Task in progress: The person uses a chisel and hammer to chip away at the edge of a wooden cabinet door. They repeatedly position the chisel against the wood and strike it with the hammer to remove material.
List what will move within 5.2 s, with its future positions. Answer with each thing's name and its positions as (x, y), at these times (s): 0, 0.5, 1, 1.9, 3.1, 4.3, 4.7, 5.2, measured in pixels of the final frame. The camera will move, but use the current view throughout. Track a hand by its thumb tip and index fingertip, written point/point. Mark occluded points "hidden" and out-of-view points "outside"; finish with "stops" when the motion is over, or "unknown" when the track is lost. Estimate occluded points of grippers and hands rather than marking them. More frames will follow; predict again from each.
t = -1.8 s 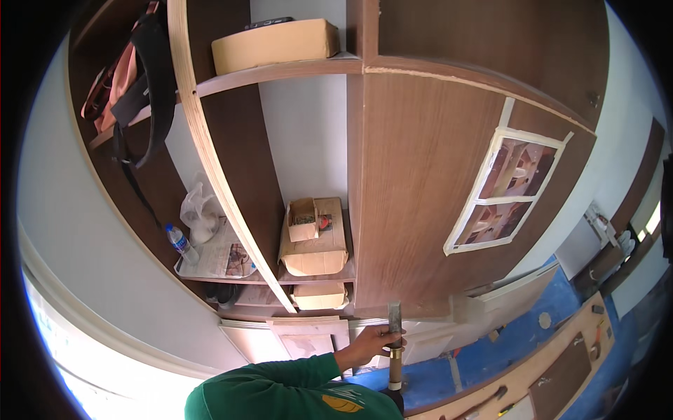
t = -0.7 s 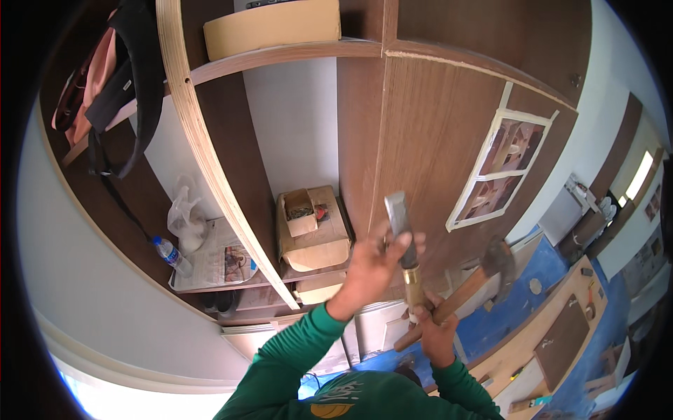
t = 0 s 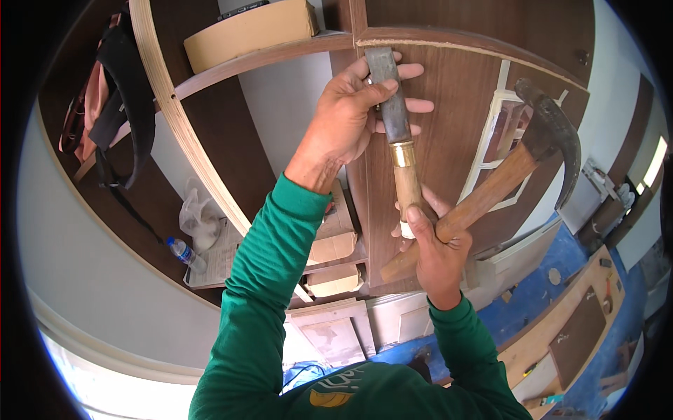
wood-handled chisel: (402, 149) (399, 147) (400, 147) (405, 143) (400, 144) (411, 139) (413, 136) (407, 133)
claw hammer: (505, 178) (507, 176) (511, 173) (514, 155) (492, 223) (494, 267) (435, 275) (447, 268)
left hand: (395, 81)/(398, 57) (391, 77)/(401, 62) (391, 74)/(402, 61) (398, 77)/(406, 69) (401, 86)/(399, 62) (406, 80)/(404, 61) stops
right hand: (413, 210)/(417, 188) (410, 210)/(415, 186) (414, 209)/(418, 188) (421, 207)/(423, 189) (435, 269)/(442, 260) (444, 286)/(450, 272) (424, 267)/(432, 264) (425, 260)/(431, 257)

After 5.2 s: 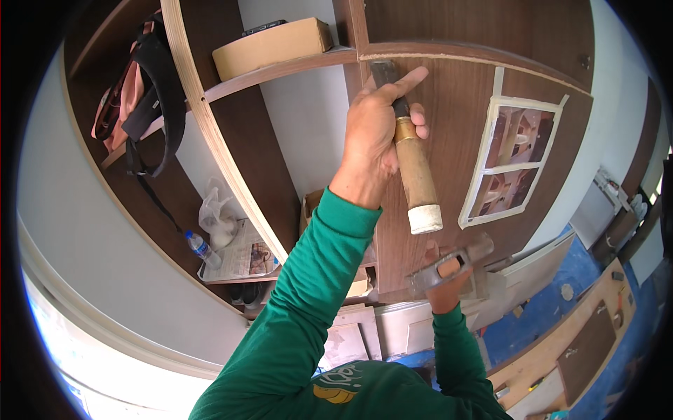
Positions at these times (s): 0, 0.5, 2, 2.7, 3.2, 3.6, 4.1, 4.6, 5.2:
wood-handled chisel: (405, 135) (406, 134) (404, 134) (404, 135) (404, 136) (398, 136) (381, 153) (387, 147) (387, 147)
claw hammer: (449, 269) (447, 272) (445, 272) (447, 285) (437, 253) (446, 280) (424, 294) (430, 291) (444, 325)
left hand: (396, 83)/(402, 72) (395, 84)/(400, 72) (397, 82)/(398, 69) (394, 84)/(398, 68) (396, 83)/(399, 69) (398, 87)/(400, 71) (387, 97)/(391, 74) (388, 92)/(392, 69) (385, 90)/(391, 71)
right hand: (428, 261)/(434, 257) (426, 257)/(433, 254) (431, 239)/(437, 246) (434, 239)/(440, 245) (427, 238)/(436, 248) (426, 246)/(431, 256) (417, 288)/(419, 282) (419, 280)/(429, 291) (426, 275)/(435, 283)

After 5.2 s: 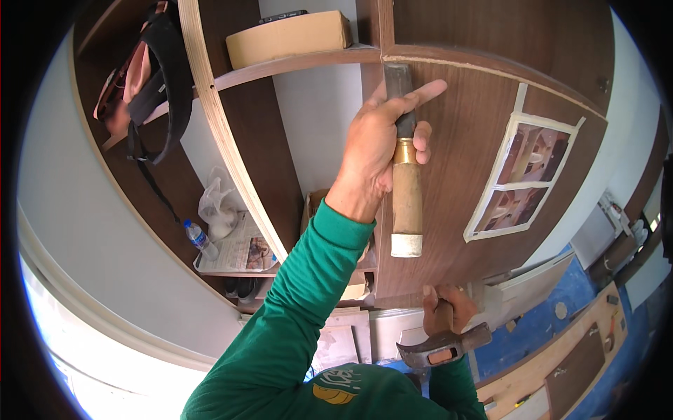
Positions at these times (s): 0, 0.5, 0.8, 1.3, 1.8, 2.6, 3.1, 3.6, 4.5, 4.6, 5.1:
wood-handled chisel: (405, 155) (411, 154) (411, 155) (413, 148) (411, 148) (410, 145) (393, 182) (370, 51) (443, 177) (440, 168) (422, 189)
claw hammer: (443, 341) (450, 335) (454, 342) (443, 309) (424, 262) (427, 315) (441, 322) (447, 314) (450, 306) (443, 312) (435, 317)
left hand: (410, 96)/(416, 76) (413, 96)/(416, 73) (412, 94)/(417, 76) (412, 91)/(419, 77) (412, 93)/(418, 78) (412, 88)/(419, 77) (404, 122)/(405, 98) (391, 59)/(380, 58) (442, 109)/(441, 96) (439, 101)/(436, 86) (434, 122)/(433, 107)
right hand: (429, 289)/(437, 298) (430, 297)/(440, 299) (433, 294)/(441, 300) (433, 267)/(444, 277) (429, 247)/(436, 256) (436, 245)/(439, 257) (437, 270)/(444, 279) (443, 318)/(446, 316) (445, 318)/(452, 320) (441, 325)/(447, 324) (433, 331)/(440, 327)

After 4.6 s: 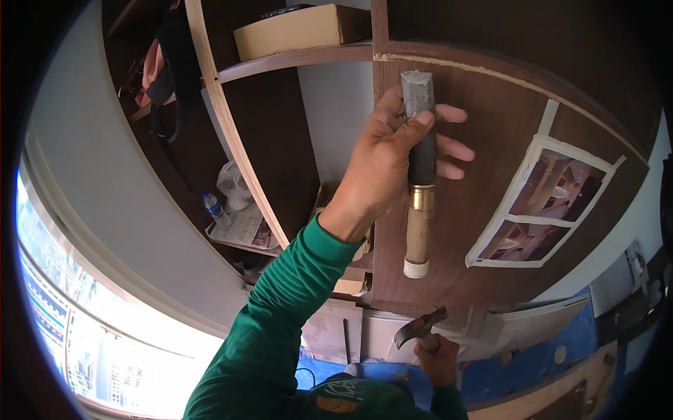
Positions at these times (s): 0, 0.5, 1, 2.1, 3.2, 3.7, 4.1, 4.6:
wood-handled chisel: (421, 187) (399, 206) (405, 172) (410, 170) (415, 164) (414, 158) (346, 142) (392, 29)
claw hammer: (424, 332) (414, 334) (401, 334) (406, 334) (401, 313) (407, 292) (422, 333) (410, 337)
left hand: (427, 109)/(434, 91) (421, 133)/(432, 115) (418, 86)/(438, 86) (418, 79)/(436, 80) (422, 76)/(439, 75) (421, 70)/(438, 71) (392, 105)/(383, 99) (410, 53)/(397, 50)
right hand: (417, 344)/(424, 345) (408, 348)/(416, 346) (400, 349)/(408, 345) (408, 295)/(422, 299) (406, 277)/(414, 278) (404, 280)/(414, 285) (414, 317)/(419, 322) (402, 333)/(404, 337)

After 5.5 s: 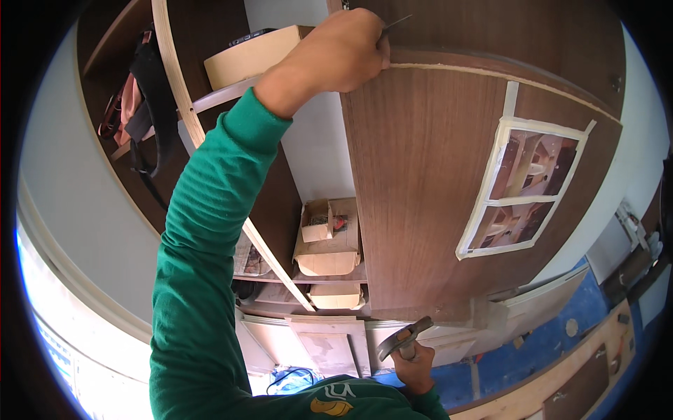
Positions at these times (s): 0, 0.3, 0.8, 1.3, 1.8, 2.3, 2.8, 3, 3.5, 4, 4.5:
wood-handled chisel: (383, 34) (272, 38) (396, 245) (451, 216) (420, 180) (418, 171) (415, 172) (417, 172) (412, 173) stops
claw hammer: (407, 342) (426, 336) (452, 339) (514, 296) (449, 338) (445, 347) (445, 349) (446, 348) (443, 348) (447, 343) (451, 335)
left hand: (379, 56)/(372, 57) outside (403, 174)/(414, 181) (452, 171)/(449, 132) (426, 138)/(425, 88) (424, 117)/(424, 82) (419, 121)/(424, 85) stops
right hand: (390, 349)/(399, 352) (407, 349)/(412, 354) (430, 355)/(434, 357) (450, 288)/(459, 261) (431, 350)/(433, 346) (426, 363)/(429, 359) (425, 365)/(429, 360) (426, 365)/(429, 360) (424, 365)/(428, 360) (427, 357)/(432, 353) (430, 347)/(435, 340)

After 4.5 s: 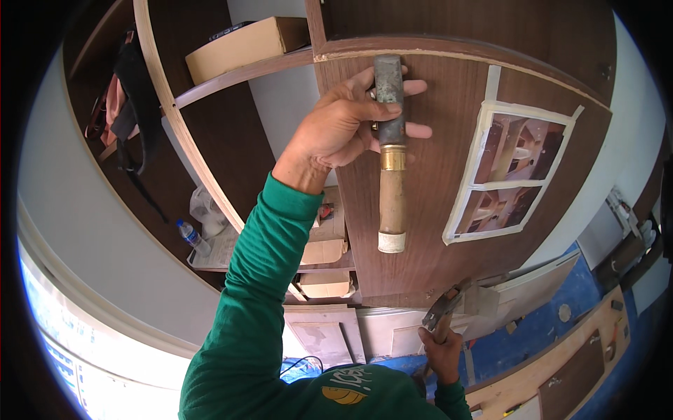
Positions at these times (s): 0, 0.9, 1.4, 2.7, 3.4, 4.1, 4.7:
wood-handled chisel: (392, 155) (411, 150) hidden (432, 261) (450, 265) (441, 270) (448, 233)
claw hammer: (442, 320) (445, 291) (431, 265) (457, 322) (489, 305) (483, 311) (486, 293)
right hand: (421, 332)/(426, 325) (414, 294)/(423, 292) (400, 276)/(408, 270) (413, 307)/(415, 299) (443, 306)/(440, 299) (438, 311)/(437, 312) (427, 294)/(428, 280)

